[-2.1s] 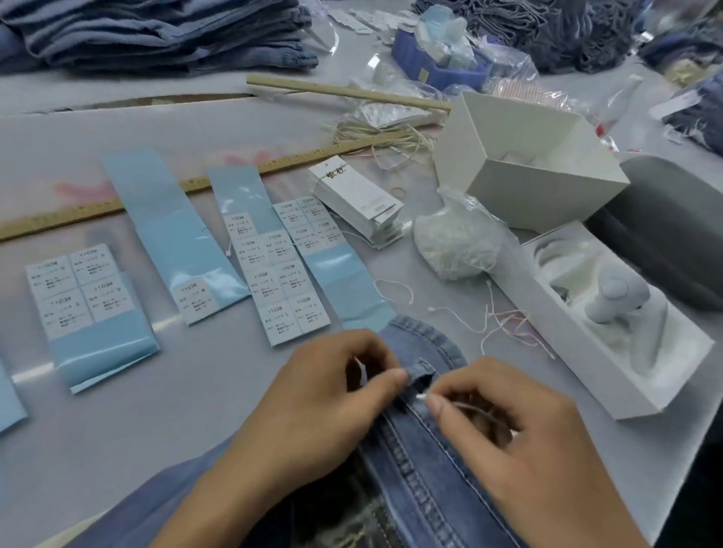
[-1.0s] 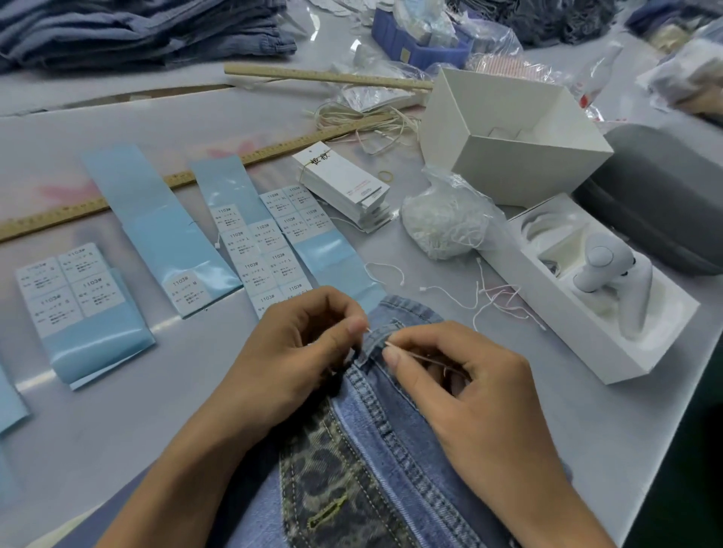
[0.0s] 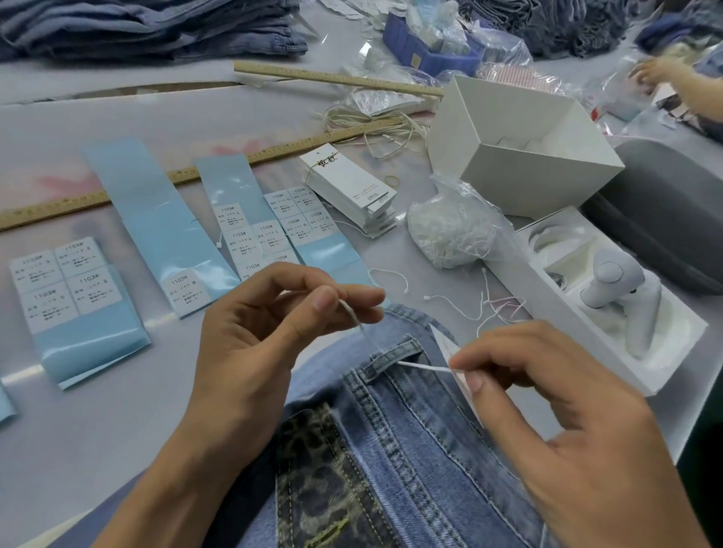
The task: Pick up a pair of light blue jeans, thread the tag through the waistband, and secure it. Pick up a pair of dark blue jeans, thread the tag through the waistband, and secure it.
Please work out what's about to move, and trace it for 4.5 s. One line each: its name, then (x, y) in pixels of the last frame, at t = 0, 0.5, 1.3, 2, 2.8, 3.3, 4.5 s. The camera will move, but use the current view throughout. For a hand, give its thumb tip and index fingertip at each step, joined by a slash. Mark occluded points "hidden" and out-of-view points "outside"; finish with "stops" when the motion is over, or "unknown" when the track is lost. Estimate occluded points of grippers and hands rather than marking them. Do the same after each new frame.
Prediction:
white hang tag: (486, 390) (457, 375) (444, 382) (443, 379) (444, 373) hidden hidden
white tag string: (407, 363) (399, 376) (410, 378) (414, 377) (416, 377) hidden hidden
left hand: (328, 296)/(338, 295) (373, 329)/(381, 319) (394, 347)/(388, 322) (401, 358)/(388, 330) (411, 361)/(403, 361) (192, 272)/(202, 253) unknown
right hand: (470, 376)/(459, 372) (409, 418)/(413, 413) (421, 412)/(414, 376) (420, 405)/(416, 377) (408, 387)/(417, 360) (49, 296)/outside unknown

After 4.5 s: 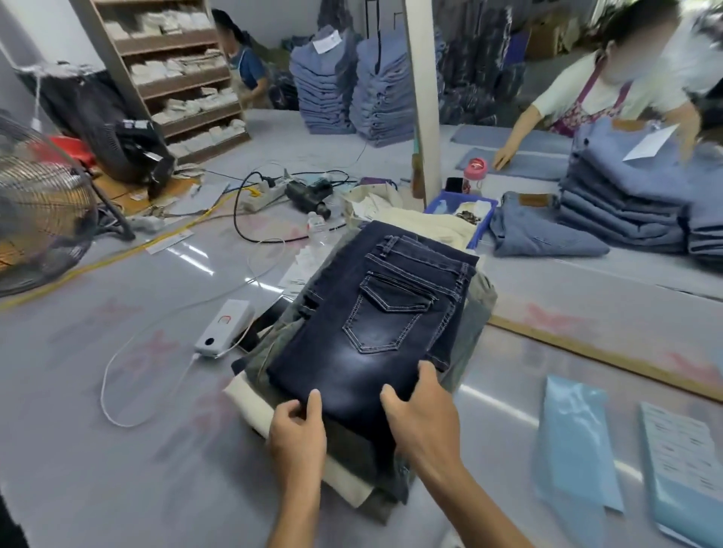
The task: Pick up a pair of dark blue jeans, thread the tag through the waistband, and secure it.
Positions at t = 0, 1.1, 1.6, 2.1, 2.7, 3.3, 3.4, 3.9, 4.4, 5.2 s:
dark blue jeans: (375, 316) (523, 404) outside hidden hidden hidden hidden hidden hidden hidden
right hand: (387, 387)/(403, 381) (623, 353)/(614, 330) unknown

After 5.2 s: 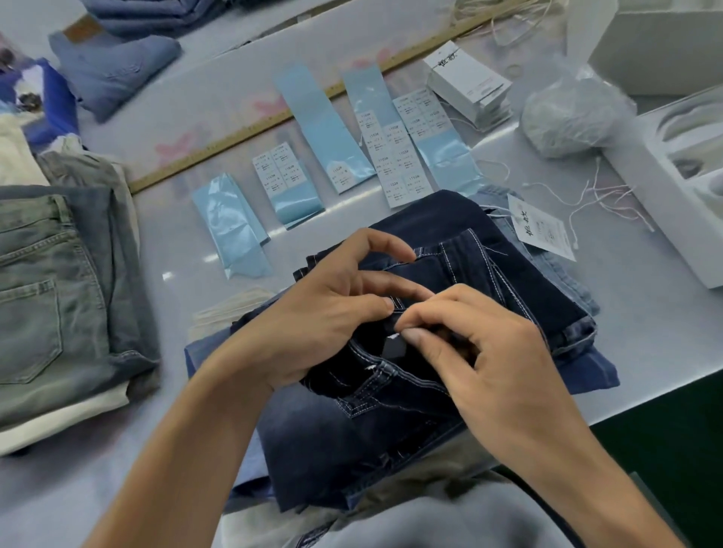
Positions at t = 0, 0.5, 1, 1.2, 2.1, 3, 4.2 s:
dark blue jeans: (407, 350) (417, 343) (410, 341) (411, 340) (411, 343) (363, 239) (363, 239)
left hand: (384, 307)/(407, 265) (426, 372)/(429, 331) (374, 342)/(383, 353) (377, 343)/(390, 349) (396, 349)/(397, 346) (367, 289)/(364, 255) (340, 173)/(337, 169)
right hand: (405, 335)/(400, 333) (434, 347)/(421, 337) (419, 368)/(404, 346) (410, 372)/(411, 353) (424, 363)/(426, 362) (337, 139)/(331, 98) (362, 166)/(353, 156)

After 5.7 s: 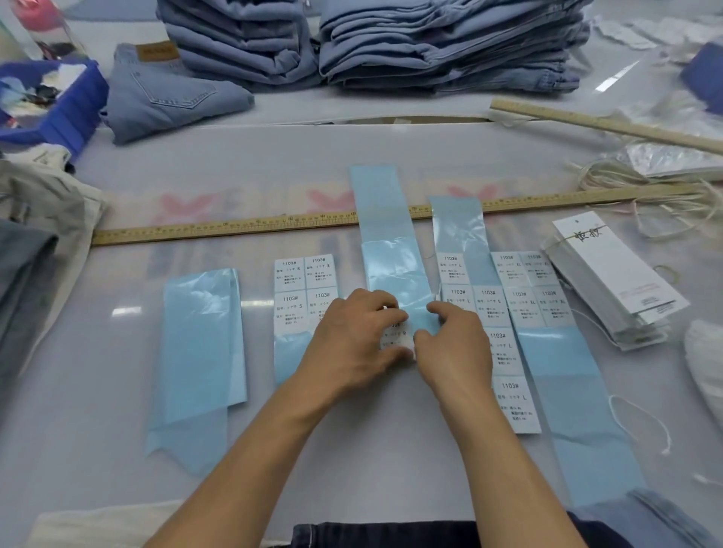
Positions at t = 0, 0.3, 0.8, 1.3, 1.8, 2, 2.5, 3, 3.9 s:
blue sticker backing strip: (392, 254) (394, 259) (396, 253) (396, 250) (399, 252) (399, 251) (398, 252) (404, 253) (411, 238)
white size sticker: (394, 336) (394, 336) (389, 326) (383, 315) (384, 322) (382, 325) (382, 318) (383, 311) (393, 280)
left hand: (409, 342)/(405, 310) (410, 351)/(407, 313) (395, 317)/(392, 321) (398, 324)/(393, 297) (408, 338)/(394, 302) (406, 337)/(390, 315) (397, 332)/(388, 328) (368, 312)/(363, 320) (375, 287)/(367, 299)
right hand: (427, 330)/(433, 297) (431, 329)/(436, 298) (431, 319)/(439, 296) (423, 329)/(422, 305) (421, 326)/(413, 304) (421, 327)/(410, 304) (417, 327)/(408, 310) (432, 330)/(424, 310) (399, 274)/(398, 285)

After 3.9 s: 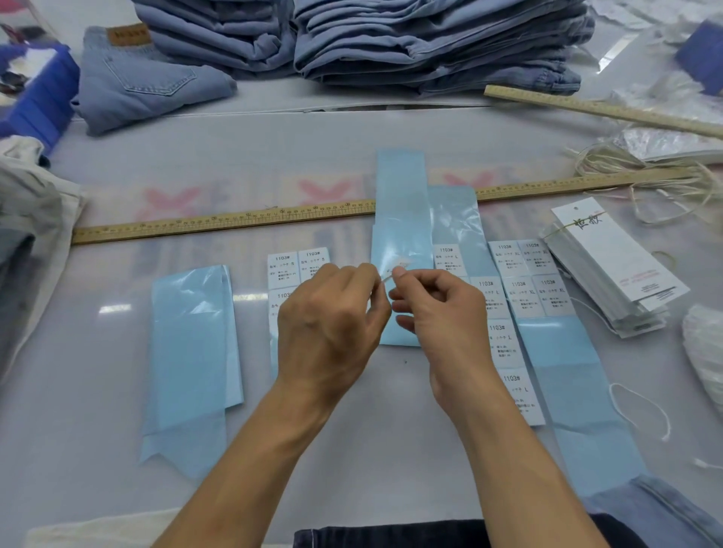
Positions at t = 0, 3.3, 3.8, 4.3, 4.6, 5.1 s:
white size sticker: (391, 273) hidden hidden (721, 270) (539, 184) (453, 219)
white hang tag: (619, 251) (674, 220) (650, 187) (620, 146) (431, 217) (450, 202)
left hand: (373, 282)/(365, 294) (655, 177)/(644, 190) unknown

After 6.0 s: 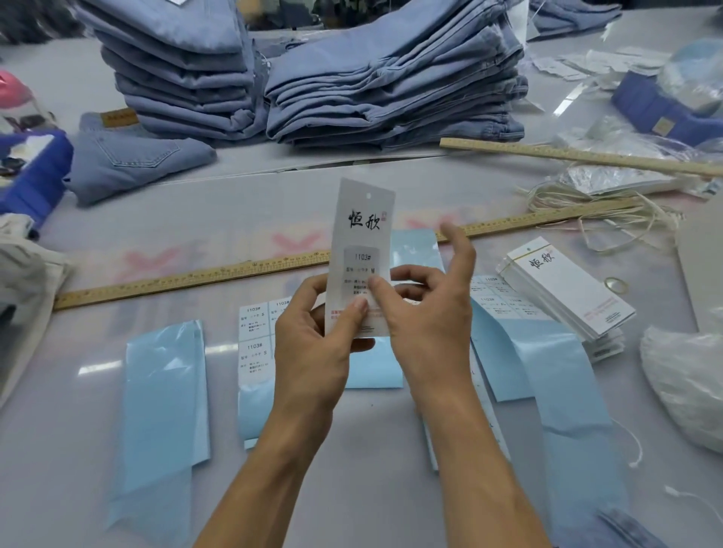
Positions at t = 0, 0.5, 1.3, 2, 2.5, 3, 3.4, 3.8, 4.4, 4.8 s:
white size sticker: (360, 275) (334, 308) (370, 325) (388, 345) (386, 344) (379, 339) (372, 336) (371, 333) (369, 328) (379, 350)
white hang tag: (360, 258) (329, 299) (369, 313) (389, 330) (389, 331) (365, 346) (368, 323) (374, 323) (373, 319) (380, 340)
white tag string: hidden hidden hidden hidden hidden (359, 321) (394, 305) (363, 294) (423, 285) (426, 291)
left hand: (362, 294)/(352, 273) (328, 278)/(338, 281) (372, 300)/(362, 278) (392, 317)/(394, 314) (394, 318)/(395, 314) (364, 318)/(391, 311) (366, 295)/(386, 300) (373, 307)/(389, 310) (372, 325)/(362, 254) (377, 313)/(385, 276)
right hand: (374, 276)/(424, 232) (337, 309)/(351, 336) (462, 254)/(441, 258) (676, 427)/(646, 397) (671, 401)/(666, 404) (358, 291)/(344, 282) (417, 307)/(400, 294) (369, 295)/(364, 286) (401, 273)/(399, 284) (396, 278)/(394, 291)

